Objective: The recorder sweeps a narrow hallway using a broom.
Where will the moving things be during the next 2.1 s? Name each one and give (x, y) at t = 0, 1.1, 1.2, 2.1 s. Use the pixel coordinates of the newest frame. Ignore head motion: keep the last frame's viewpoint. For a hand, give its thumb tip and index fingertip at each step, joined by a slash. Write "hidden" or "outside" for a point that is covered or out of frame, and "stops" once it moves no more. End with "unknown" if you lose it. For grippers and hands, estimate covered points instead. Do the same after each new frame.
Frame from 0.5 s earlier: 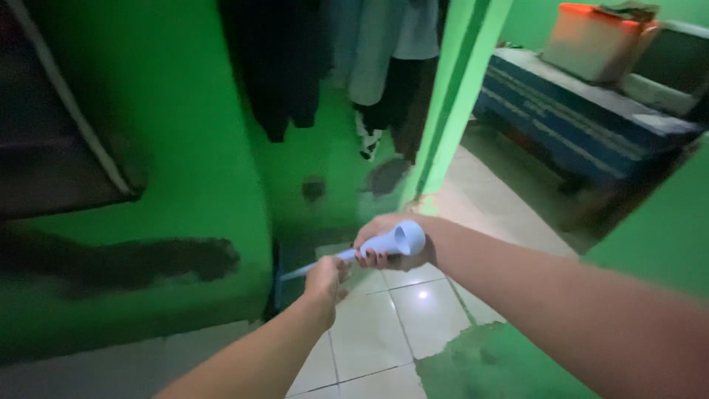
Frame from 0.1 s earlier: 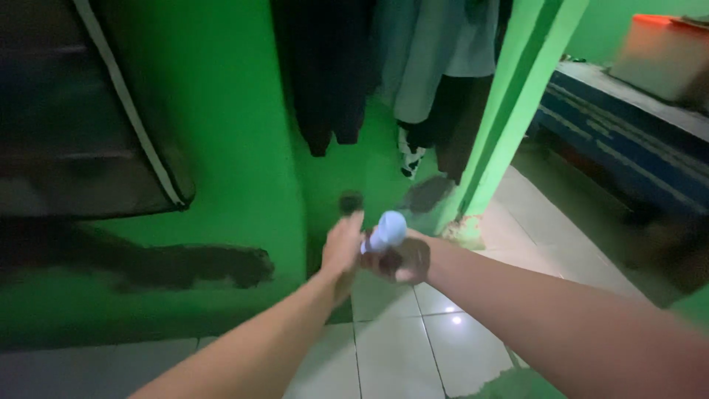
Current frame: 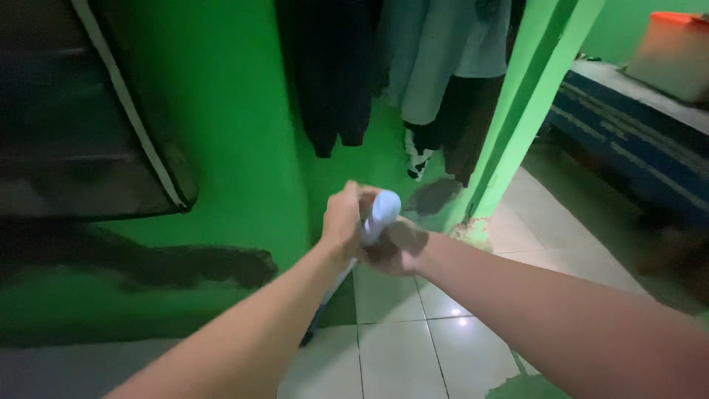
broom with light blue handle: (352, 264) (436, 224) (457, 224) (433, 183)
left hand: (360, 190)/(381, 194) (420, 142)/(420, 166) (437, 150)/(439, 172) (443, 153)/(436, 162)
right hand: (365, 220)/(361, 228) (417, 215)/(416, 202) (436, 218)/(434, 204) (377, 213)/(371, 208)

